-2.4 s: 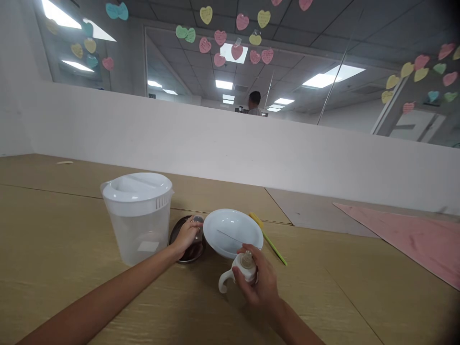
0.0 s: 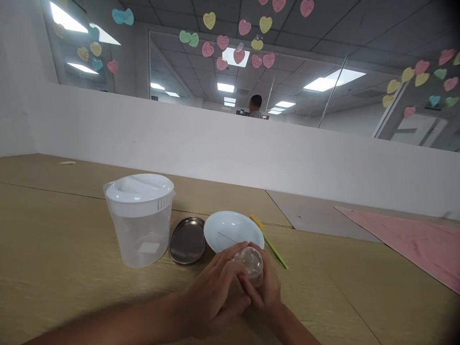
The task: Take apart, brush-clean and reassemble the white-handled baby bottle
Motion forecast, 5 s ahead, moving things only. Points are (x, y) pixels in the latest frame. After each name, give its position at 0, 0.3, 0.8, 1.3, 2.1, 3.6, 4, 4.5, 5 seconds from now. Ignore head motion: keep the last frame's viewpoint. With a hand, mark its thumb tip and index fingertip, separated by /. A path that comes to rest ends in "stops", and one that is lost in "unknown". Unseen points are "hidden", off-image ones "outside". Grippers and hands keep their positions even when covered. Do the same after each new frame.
white-handled baby bottle: (249, 278) (248, 278) (245, 278) (245, 276) (241, 281) (242, 278) (240, 277) (240, 283) (240, 282)
clear bottle cap: (249, 263) (249, 261) (246, 260) (246, 258) (245, 256) (226, 226) (228, 240) (235, 237) (235, 237)
left hand: (243, 299)/(252, 279) (242, 293)/(250, 257) (234, 291)/(242, 250) (235, 297)/(236, 254) (202, 216)/(201, 211) (228, 235)/(228, 216) (224, 248)/(233, 237) (237, 267)/(244, 250) (247, 275)/(249, 258)
right hand: (244, 274)/(251, 247) (243, 271)/(249, 248) (241, 269)/(244, 252) (242, 268)/(243, 252) (258, 265)/(258, 238) (241, 272)/(249, 244) (241, 273)/(244, 250) (242, 272)/(244, 250) (240, 274)/(247, 248)

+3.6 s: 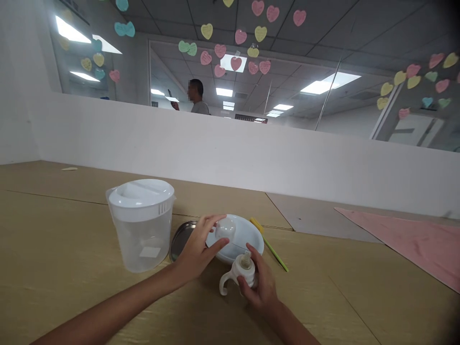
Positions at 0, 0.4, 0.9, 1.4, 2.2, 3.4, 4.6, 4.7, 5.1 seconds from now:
clear bottle cap: (225, 229) (228, 244) (235, 241) stops
white screw collar ring: (244, 267) (244, 267) (244, 267) (243, 267) (243, 268) (244, 266) (219, 223) (213, 213) (217, 224)
bottle nipple with straw: (246, 260) (245, 259) (246, 258) (244, 260) (244, 260) (246, 259) (216, 219) (209, 209) (217, 222)
left hand: (227, 238)/(227, 219) (224, 252)/(232, 240) (237, 269)/(243, 253) (247, 278)/(248, 261) (249, 303)/(245, 254) (248, 305)/(243, 254) (223, 226)/(211, 212) (216, 217)/(205, 205) (222, 231)/(213, 216)
right hand: (240, 276)/(248, 247) (241, 277)/(244, 253) (242, 275)/(243, 253) (240, 277)/(246, 251) (234, 279)/(245, 250) (238, 274)/(245, 248) (236, 275)/(241, 253) stops

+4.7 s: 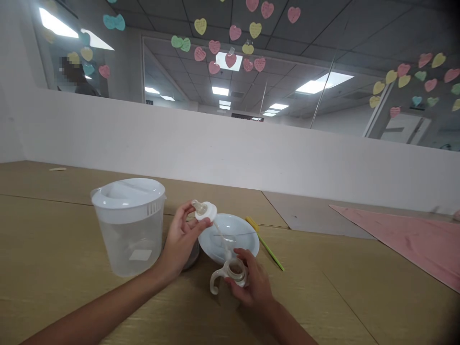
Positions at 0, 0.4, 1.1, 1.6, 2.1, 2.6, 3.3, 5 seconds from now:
white screw collar ring: (206, 213) (210, 224) (216, 246) (225, 246) (226, 256) (214, 260) (212, 241) (221, 238)
bottle nipple with straw: (201, 208) (211, 222) (223, 245) (233, 244) (234, 241) (235, 239) (250, 245) (232, 249)
left hand: (208, 216)/(198, 205) (216, 230)/(207, 216) (221, 252)/(222, 235) (229, 257)/(230, 235) (225, 265)/(231, 227) (224, 266)/(226, 234) (220, 243)/(218, 234) (104, 179)/(120, 199)
right hand: (230, 277)/(235, 253) (227, 279)/(234, 254) (227, 279)/(232, 255) (245, 259)/(248, 238) (224, 257)/(224, 240) (229, 236)/(226, 261) (245, 243)/(246, 240) (248, 245)/(243, 249)

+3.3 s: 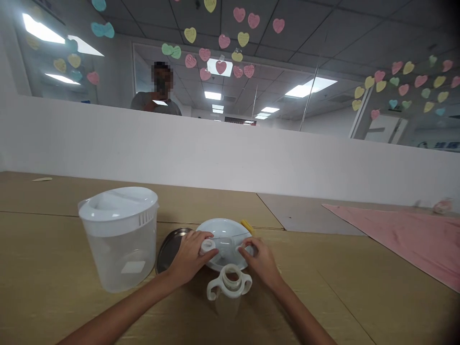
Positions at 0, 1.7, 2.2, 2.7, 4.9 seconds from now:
bottle nipple with straw: (247, 249) (228, 254) stops
clear pitcher with white lid: (121, 239) (129, 237) (141, 238) (156, 240) (144, 225)
left hand: (216, 249)/(214, 240) (93, 190)/(111, 209) unknown
right hand: (242, 248)/(242, 244) (244, 250)/(240, 254) (245, 249)/(239, 254) stops

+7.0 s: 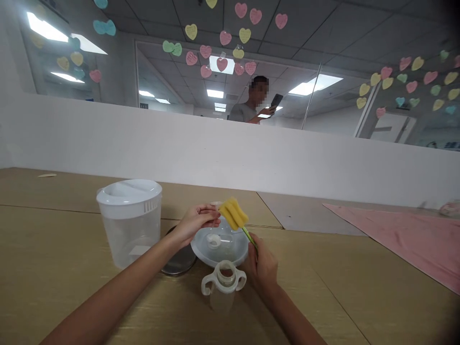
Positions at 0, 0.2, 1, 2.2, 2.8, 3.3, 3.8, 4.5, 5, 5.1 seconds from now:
white screw collar ring: (213, 240) (213, 240) (213, 240) (213, 240) (213, 240) (213, 240) (211, 232) (206, 221) (208, 212) (209, 211)
bottle nipple with straw: (218, 213) (215, 220) (218, 210) (188, 223) (178, 243) hidden hidden (179, 262) stops
yellow sponge brush with green handle: (246, 231) (244, 233) (245, 229) (234, 244) (236, 242) (241, 237) (241, 237) (242, 237) (245, 234) (246, 234)
left hand: (221, 215)/(219, 212) (224, 220)/(227, 219) (223, 213)/(224, 213) (180, 219)/(185, 222) (173, 237)/(178, 239) (202, 237)/(202, 240) unknown
right hand: (250, 247)/(247, 235) (251, 246)/(246, 232) (252, 243)/(248, 231) (246, 253)/(240, 242) (247, 252)/(242, 242) (250, 248)/(246, 239) (250, 248)/(245, 239) (251, 247)/(246, 239) (253, 244)/(248, 237) (253, 244)/(249, 237)

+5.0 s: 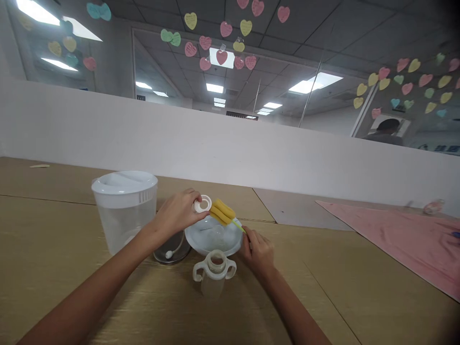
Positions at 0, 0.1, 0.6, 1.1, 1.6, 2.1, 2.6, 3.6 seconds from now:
white screw collar ring: (203, 203) (204, 202) (206, 219) (202, 226) (208, 238) hidden hidden (211, 244)
yellow sponge brush with green handle: (238, 225) (239, 225) (230, 233) (239, 225) stops
left hand: (208, 209)/(200, 203) (209, 209)/(203, 200) (207, 224)/(212, 212) (201, 231)/(204, 222) (214, 237)/(210, 232) (221, 246)/(217, 243) (218, 241)/(216, 230) (215, 225)/(214, 213)
right hand: (246, 235)/(242, 228) (246, 235)/(242, 228) (240, 239)/(237, 233) (248, 233)/(246, 234) (250, 234)/(248, 236) (249, 234)/(246, 234) stops

